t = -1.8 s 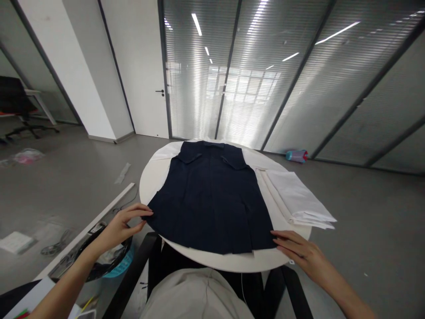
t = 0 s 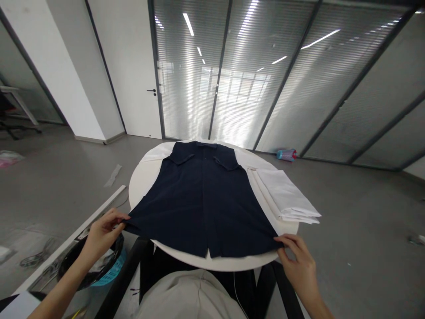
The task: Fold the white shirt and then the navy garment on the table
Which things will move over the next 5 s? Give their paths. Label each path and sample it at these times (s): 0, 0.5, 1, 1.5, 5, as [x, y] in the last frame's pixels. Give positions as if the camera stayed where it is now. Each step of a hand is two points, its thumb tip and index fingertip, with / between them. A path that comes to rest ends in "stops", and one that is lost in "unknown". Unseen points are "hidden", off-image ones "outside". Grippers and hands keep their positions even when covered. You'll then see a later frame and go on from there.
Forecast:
navy garment: [203, 200] [203, 201] [202, 201] [204, 201] [202, 189]
left hand: [126, 222]/[128, 220] [127, 227]/[125, 228] [164, 194]/[167, 196] [196, 221]/[207, 202] [272, 237]/[266, 231]
right hand: [282, 243]/[275, 239] [282, 248]/[275, 242] [261, 220]/[251, 209] [234, 219]/[233, 201] [234, 150]/[235, 150]

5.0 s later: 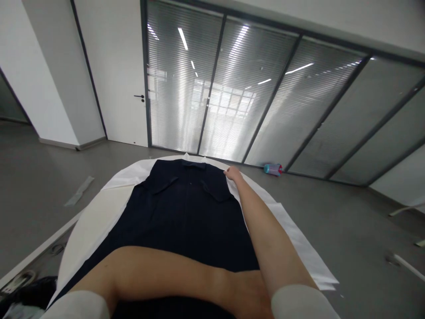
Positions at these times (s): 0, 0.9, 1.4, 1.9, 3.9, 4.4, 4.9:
navy garment: [183, 229] [174, 231] [172, 235] [168, 225] [178, 230] [160, 263] [157, 268]
right hand: [224, 173]/[226, 173] [206, 162]/[206, 161] [189, 169]/[191, 170] [194, 167]/[193, 170] unknown

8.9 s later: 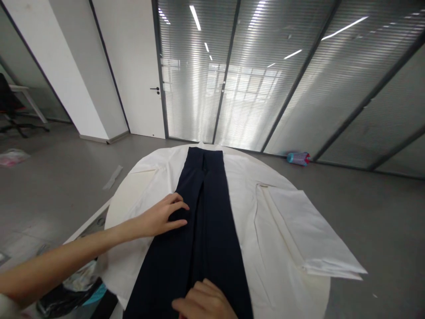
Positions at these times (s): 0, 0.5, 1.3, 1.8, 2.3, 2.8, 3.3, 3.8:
navy garment: [199, 223] [195, 239] [194, 241] [194, 244] [194, 242] [194, 244] stops
left hand: [185, 220]/[190, 210] [167, 307]/[180, 291] [175, 313]/[183, 306] outside/[147, 313] [130, 317]/[144, 313] [132, 313]/[142, 315] outside/[150, 317] outside

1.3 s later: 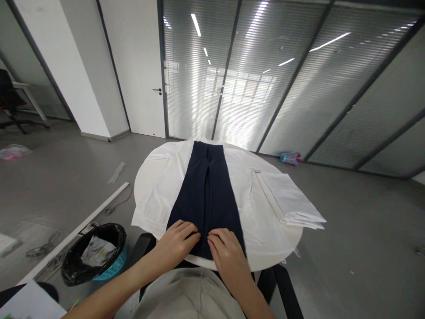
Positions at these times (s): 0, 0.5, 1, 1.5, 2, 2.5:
left hand: [197, 239]/[202, 237] [164, 250]/[178, 240] [168, 242]/[176, 240] [170, 237]/[176, 240] [168, 247]/[180, 243] [170, 242]/[174, 248]
right hand: [212, 240]/[206, 239] [250, 256]/[230, 245] [251, 264]/[232, 247] [246, 259]/[233, 248] [242, 256]/[233, 251] [242, 256]/[233, 254]

